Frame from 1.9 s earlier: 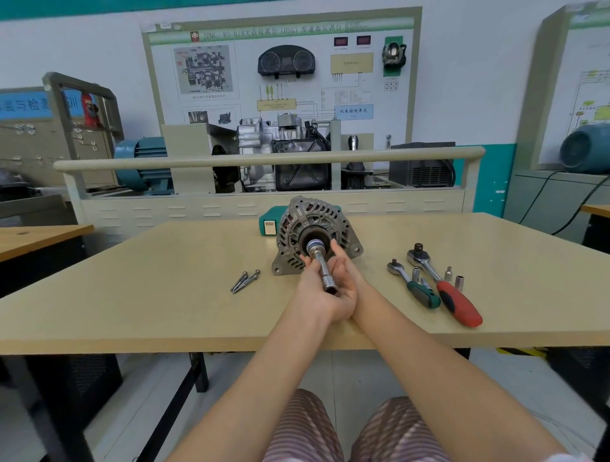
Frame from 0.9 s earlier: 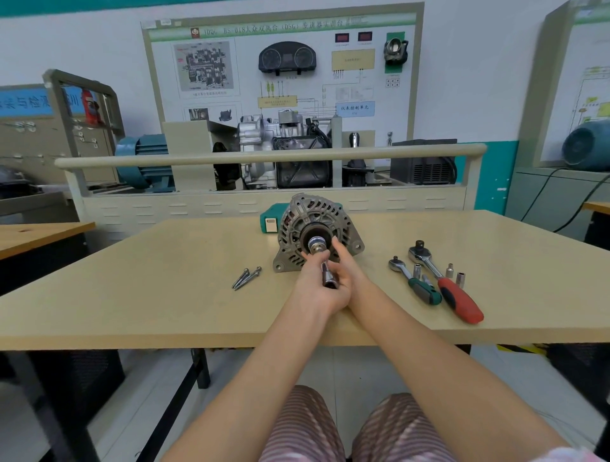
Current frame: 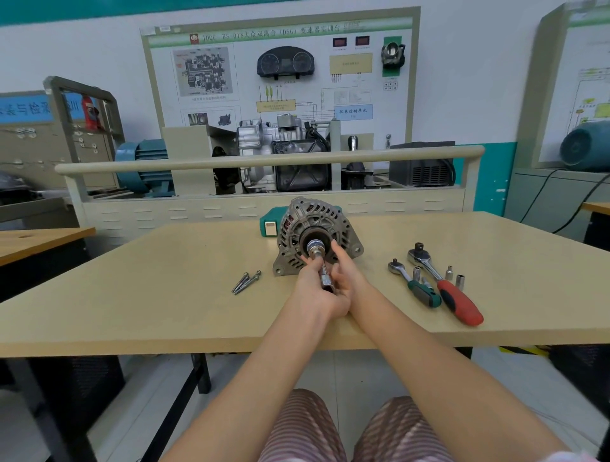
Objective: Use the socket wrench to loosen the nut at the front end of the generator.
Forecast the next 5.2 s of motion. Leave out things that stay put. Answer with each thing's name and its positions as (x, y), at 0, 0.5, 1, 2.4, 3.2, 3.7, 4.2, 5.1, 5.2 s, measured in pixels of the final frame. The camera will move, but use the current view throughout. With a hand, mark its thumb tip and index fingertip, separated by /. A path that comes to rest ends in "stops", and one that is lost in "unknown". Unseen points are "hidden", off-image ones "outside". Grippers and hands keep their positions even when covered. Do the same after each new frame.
chrome socket extension bar: (324, 272) (326, 272) (326, 272) (323, 271) (320, 268) (317, 272) (298, 283) (290, 264) (291, 264)
large chrome socket: (315, 248) (317, 248) (317, 248) (317, 248) (316, 248) (316, 249) (320, 251) (314, 270) (312, 272)
left hand: (328, 252)/(335, 254) (335, 250)/(337, 253) (332, 249)/(337, 254) (324, 252)/(329, 251) (320, 258)/(337, 253) (326, 259)/(335, 257) (300, 270)/(312, 284) (276, 275)/(282, 265) (272, 261)/(285, 259)
right hand: (328, 240)/(306, 259) (327, 240)/(306, 258) (329, 240)/(309, 258) (327, 242)/(303, 260) (334, 243)/(321, 250) (328, 241)/(308, 259) (324, 241)/(306, 254) (320, 259)/(305, 268) (317, 261)/(304, 269)

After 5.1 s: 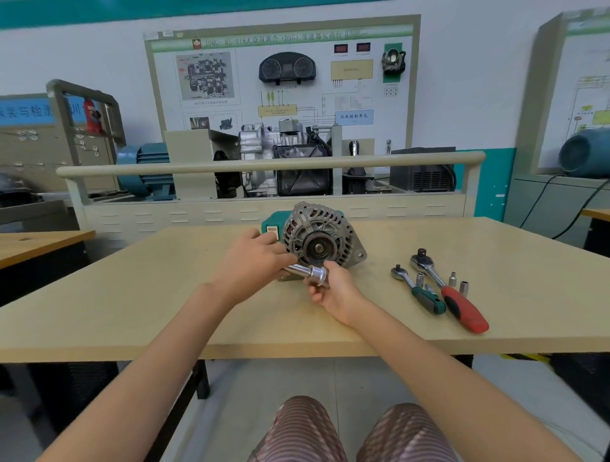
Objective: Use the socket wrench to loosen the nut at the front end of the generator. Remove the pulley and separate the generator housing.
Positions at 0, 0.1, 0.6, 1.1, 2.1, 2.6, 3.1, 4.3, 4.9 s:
chrome socket extension bar: (294, 270) (295, 270) (284, 262) (247, 258) (323, 284) (330, 289) (316, 276) (410, 297) (408, 293)
large chrome socket: (317, 275) (316, 277) (311, 270) (272, 241) (334, 279) (341, 283) (354, 276) (406, 258) (409, 258)
steel hex nut: hidden hidden (323, 277) (301, 281) (257, 290) stops
left hand: (280, 281)/(286, 270) (275, 266)/(289, 265) (274, 267)/(278, 257) (249, 259)/(252, 252) (334, 282)/(317, 283) (338, 289)/(325, 290) (324, 274)/(315, 291) (405, 260)/(390, 274) (344, 249)/(311, 220)
right hand: (324, 265)/(308, 273) (320, 266)/(307, 275) (322, 269)/(309, 273) (263, 290)/(267, 282) (329, 272)/(335, 276) (336, 272)/(340, 280) (347, 263)/(348, 273) (408, 259)/(403, 257) (325, 204)/(331, 213)

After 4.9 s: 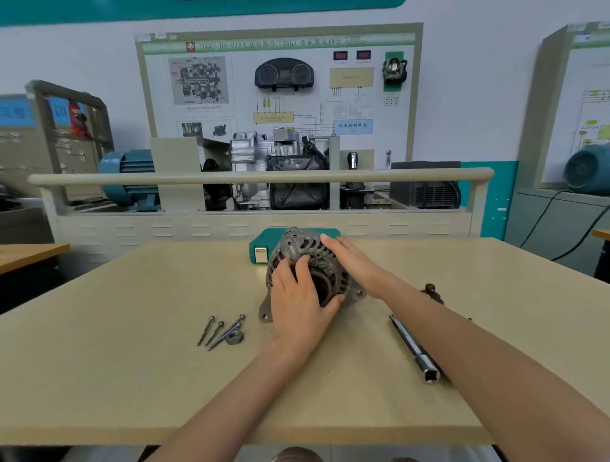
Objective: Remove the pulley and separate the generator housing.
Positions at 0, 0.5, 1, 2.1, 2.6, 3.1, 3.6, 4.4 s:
gray generator body with rotor: (311, 269) (324, 272) (322, 272) stops
black grooved pulley: (317, 286) (278, 272) (277, 269) (276, 266) (276, 265) (276, 265) (275, 266) (277, 260)
left hand: (339, 287)/(301, 252) (281, 268)/(287, 252) (276, 264)/(281, 251) (272, 264)/(277, 260) (266, 247)/(273, 277) (272, 259)/(280, 256) (275, 259)/(282, 256) (275, 248)/(280, 272)
right hand: (319, 232)/(326, 239) (340, 237)/(353, 267) (319, 233)/(316, 245) (331, 233)/(323, 245) (332, 234)/(321, 243) (333, 234)/(322, 244) (336, 233)/(328, 246) (340, 258)/(346, 273)

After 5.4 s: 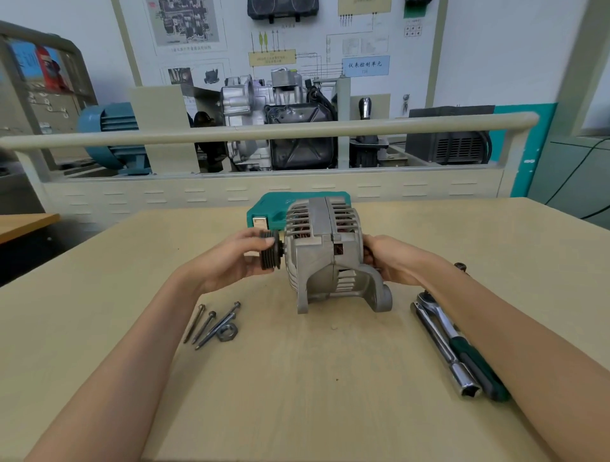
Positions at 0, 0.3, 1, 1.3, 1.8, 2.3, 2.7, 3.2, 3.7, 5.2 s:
gray generator body with rotor: (326, 252) (325, 253) (325, 253) (324, 253) (328, 256) (325, 256) (325, 254) (331, 269) (335, 266) (341, 306)
black grooved pulley: (270, 250) (236, 258) (228, 282) (220, 282) stops
gray slotted housing cover: (350, 252) (350, 252) (350, 252) (345, 255) (336, 256) (334, 255) (334, 252) (325, 250) (332, 252) (339, 105)
left hand: (279, 244)/(280, 233) (238, 239)/(240, 259) (242, 274)/(219, 267) (265, 227)/(251, 216) (294, 213)/(304, 212) (303, 246)/(292, 214) (308, 232)/(299, 219) (274, 215)/(295, 230) (271, 233)/(299, 249) (268, 37)/(310, 52)
right hand: (354, 232)/(356, 252) (356, 232)/(352, 253) (354, 232)/(348, 255) (356, 236)/(366, 255) (349, 268)/(362, 308) (348, 246)/(357, 204) (347, 225)/(348, 208) (358, 194)/(341, 218) (382, 224)/(368, 239) (403, 101)/(397, 97)

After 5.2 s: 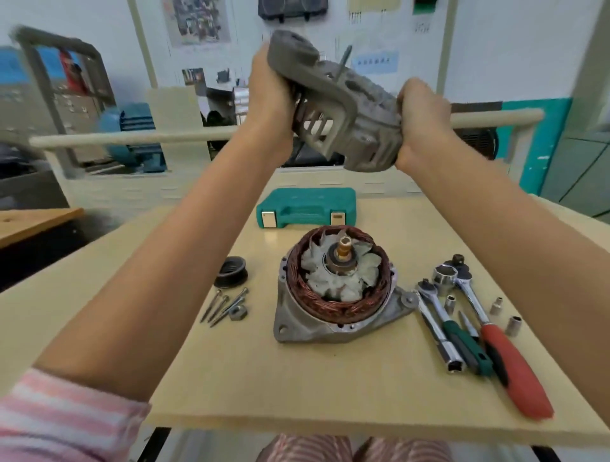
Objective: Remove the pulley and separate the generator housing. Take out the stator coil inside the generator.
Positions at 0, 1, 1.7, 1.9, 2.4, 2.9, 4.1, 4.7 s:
gray slotted housing cover: (338, 107) (320, 133) (324, 193) (316, 203) (293, 235) (266, 238) (267, 227) (267, 227)
copper stator coil ring: (338, 274) (338, 274) (338, 274) (338, 274) (338, 274) (338, 274) (340, 268) (331, 250)
left hand: (274, 49)/(312, 61) (313, 91)/(315, 92) (338, 181)/(339, 171) (300, 201)/(283, 195) (265, 224)/(271, 229) (246, 218)/(246, 231) (322, 300)/(332, 224) (319, 265)/(317, 221)
right hand: (399, 102)/(392, 99) (360, 132)/(352, 138) (331, 181)/(322, 188) (328, 194)/(318, 197) (341, 217)/(338, 235) (345, 221)/(344, 237) (357, 307)/(348, 228) (346, 259)/(333, 223)

